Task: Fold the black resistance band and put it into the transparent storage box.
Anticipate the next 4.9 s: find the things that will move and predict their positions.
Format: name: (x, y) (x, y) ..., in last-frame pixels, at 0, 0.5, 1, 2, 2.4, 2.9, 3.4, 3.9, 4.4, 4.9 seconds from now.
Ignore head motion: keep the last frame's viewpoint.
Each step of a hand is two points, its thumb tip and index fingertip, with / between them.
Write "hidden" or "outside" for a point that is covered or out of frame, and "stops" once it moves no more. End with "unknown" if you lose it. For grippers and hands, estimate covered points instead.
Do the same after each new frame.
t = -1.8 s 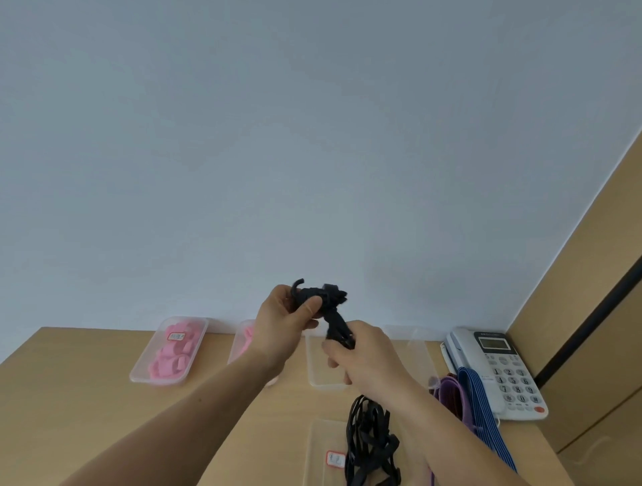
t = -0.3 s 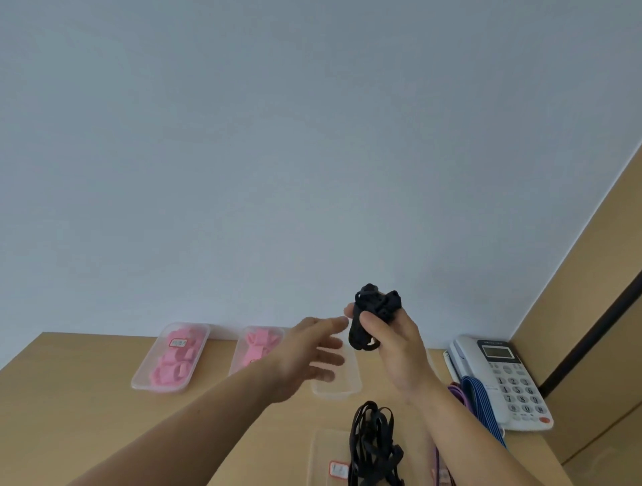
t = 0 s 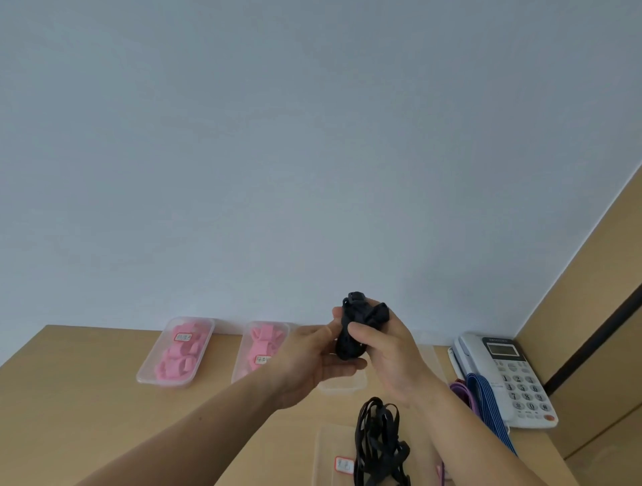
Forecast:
small black resistance band: (359, 323) (323, 335) (331, 347) (335, 353) (338, 351) (340, 349) (340, 358) stops
long black resistance band with hooks: (380, 444) (380, 444) (380, 444) (380, 444) (380, 444) (380, 444) (380, 444) (377, 459) (381, 440) (406, 379)
left hand: (342, 316)/(362, 333) (310, 335)/(328, 352) (314, 372)/(318, 369) (324, 357)/(322, 346) (328, 369)/(329, 357) (330, 364)/(329, 352) (343, 369)/(350, 350) (350, 433)/(357, 412) (363, 437)/(362, 403) (408, 394)/(411, 372)
right hand: (350, 328)/(347, 306) (319, 328)/(330, 329) (330, 363)/(329, 364) (344, 350)/(335, 348) (345, 350)/(343, 346) (348, 355)/(345, 346) (366, 369)/(364, 355) (377, 439)/(394, 423) (396, 420)/(404, 426) (420, 343)/(418, 347)

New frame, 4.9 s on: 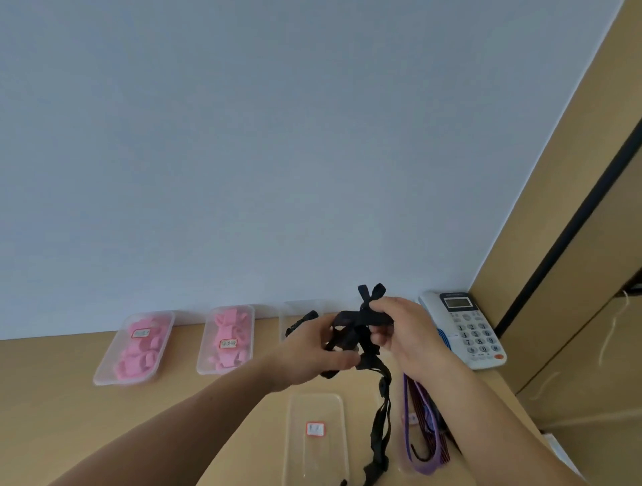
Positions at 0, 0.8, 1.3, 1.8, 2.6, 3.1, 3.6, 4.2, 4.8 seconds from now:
long black resistance band with hooks: (361, 341) (349, 330) (379, 326) (371, 302) (364, 310) (369, 305) (360, 315) (363, 312) (351, 291)
left hand: (357, 354)/(361, 333) (358, 297)/(353, 330) (360, 263)/(364, 301) (359, 279)/(358, 285) (332, 279)/(343, 272) (347, 284)/(352, 295) (296, 326)/(314, 309) (341, 281)/(335, 287) (325, 250)/(320, 258)
right hand: (369, 305)/(367, 309) (364, 305)/(356, 294) (377, 270)/(360, 256) (368, 266)/(358, 266) (367, 265)/(348, 301) (369, 258)/(348, 264) (352, 272)/(335, 311) (346, 276)/(334, 291) (346, 327)/(333, 314)

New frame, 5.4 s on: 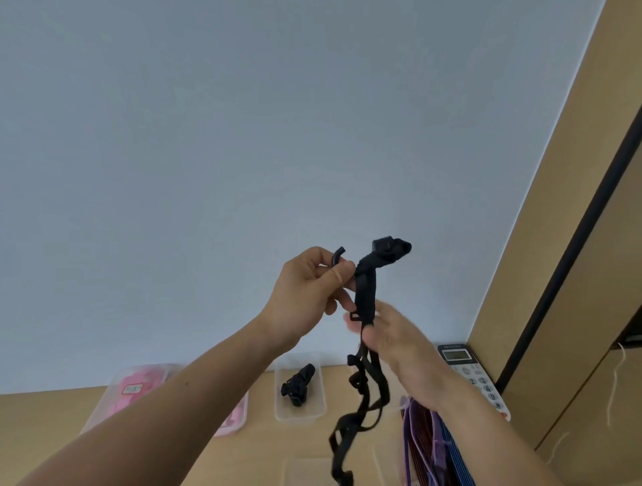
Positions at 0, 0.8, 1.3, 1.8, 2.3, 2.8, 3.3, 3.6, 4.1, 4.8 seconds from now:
long black resistance band with hooks: (366, 306) (372, 344) (367, 337) (361, 349) (355, 343) (355, 347) (349, 338) (346, 339) (355, 350) (348, 335)
left hand: (347, 264)/(343, 272) (334, 326)/(347, 332) (345, 334)/(337, 342) (314, 357)/(328, 356) (340, 328)/(341, 337) (325, 337)/(349, 330) (333, 342)/(347, 339) (326, 341)/(337, 331) (318, 350)/(341, 336) (336, 331)/(333, 331)
right hand: (350, 326)/(347, 298) (371, 308)/(353, 335) (366, 315)/(356, 350) (356, 325)/(347, 363) (355, 327)/(333, 348) (350, 325)/(326, 354) (346, 328)/(341, 364) (344, 334)/(350, 372) (349, 327)/(330, 358) (339, 343)/(325, 361)

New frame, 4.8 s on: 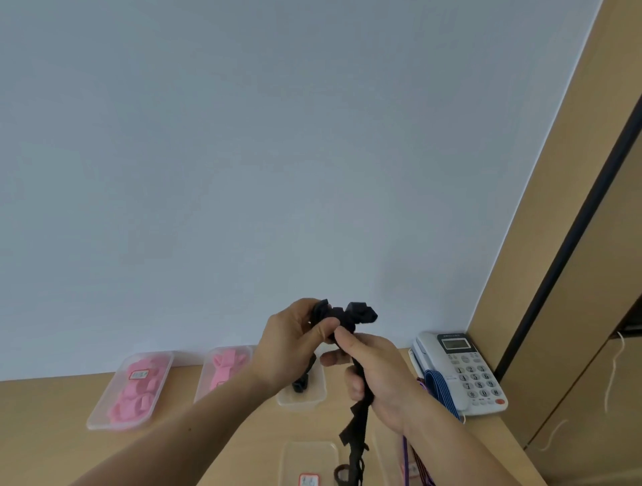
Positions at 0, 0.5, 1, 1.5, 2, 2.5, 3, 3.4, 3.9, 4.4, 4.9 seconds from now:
long black resistance band with hooks: (346, 321) (352, 331) (356, 321) (358, 329) (358, 319) (360, 336) (359, 334) (346, 329) (351, 325) (337, 320) (351, 338)
left hand: (334, 317)/(331, 317) (323, 321)/(336, 317) (342, 326)/(353, 334) (319, 349)/(342, 312) (346, 328)/(348, 343) (323, 347)/(349, 327) (349, 340)/(367, 330) (340, 338)/(343, 315) (341, 340)/(342, 291) (336, 334)/(333, 310) (326, 343)/(352, 322)
right hand: (337, 328)/(323, 347) (349, 308)/(341, 344) (363, 309)/(355, 334) (360, 309)/(338, 343) (365, 313)/(343, 334) (362, 309)/(332, 342) (354, 325)/(339, 348) (345, 321)/(342, 358) (358, 310)/(341, 336) (343, 325)/(339, 361) (355, 314)/(335, 345)

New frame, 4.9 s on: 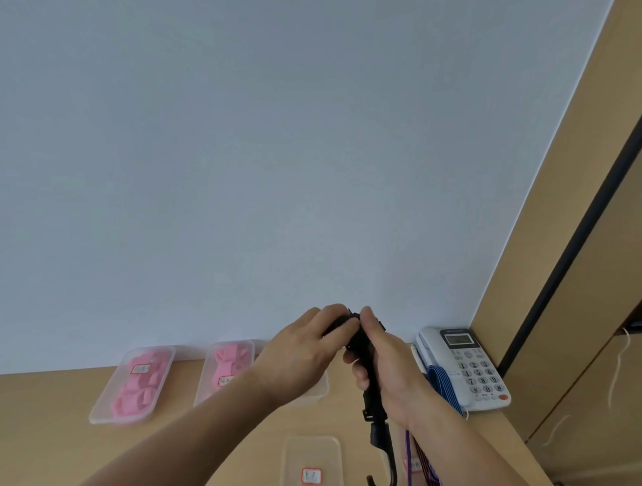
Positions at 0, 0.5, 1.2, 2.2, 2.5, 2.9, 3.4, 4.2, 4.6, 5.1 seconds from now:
long black resistance band with hooks: (355, 334) (349, 329) (348, 343) (343, 343) (339, 346) (313, 357) (259, 352) (301, 356) (305, 378) (303, 386)
left hand: (330, 339)/(357, 318) (345, 343)/(355, 329) (348, 334)/(354, 326) (340, 347)/(353, 327) (345, 345)/(339, 335) (322, 355)/(336, 348) (263, 349)/(273, 344) (290, 366)/(295, 339) (299, 385)/(296, 366) (292, 382)/(298, 372)
right hand: (359, 310)/(339, 341) (346, 333)/(346, 334) (361, 326)/(348, 338) (335, 331)/(332, 316) (346, 306)/(349, 293) (315, 324)/(320, 290) (251, 360)/(262, 352) (307, 370)/(303, 346) (315, 384)/(301, 367) (307, 387)/(295, 367)

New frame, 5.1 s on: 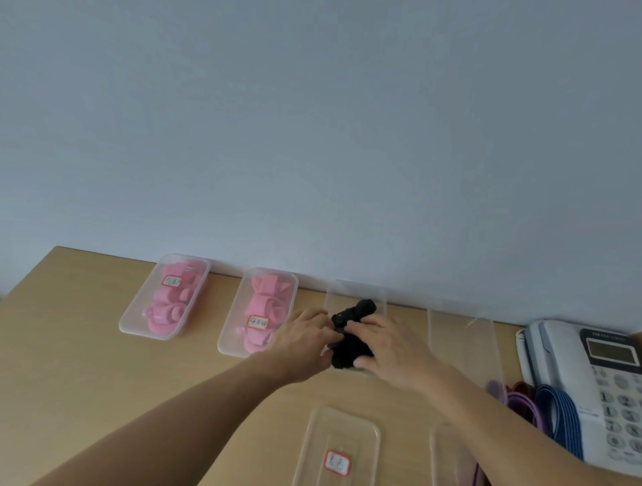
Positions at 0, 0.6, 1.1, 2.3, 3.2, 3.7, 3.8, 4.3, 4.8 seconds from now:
transparent box lid with label: (338, 455) (338, 455) (338, 455) (327, 474) (353, 321) (356, 327) (355, 327) (360, 339) (356, 340)
left hand: (335, 346)/(346, 331) (346, 351)/(346, 329) (341, 342)/(348, 320) (283, 431)/(299, 402) (321, 304)/(320, 316) (325, 308)/(324, 317) (325, 308)/(324, 316) (350, 314)/(345, 275) (381, 350)/(365, 302)
right hand: (353, 357)/(342, 323) (363, 369)/(360, 348) (360, 347)/(356, 329) (305, 469)/(373, 460) (357, 301)/(378, 309) (376, 294)/(392, 303) (376, 296)/(392, 302) (374, 309)/(383, 319) (373, 305)/(380, 312)

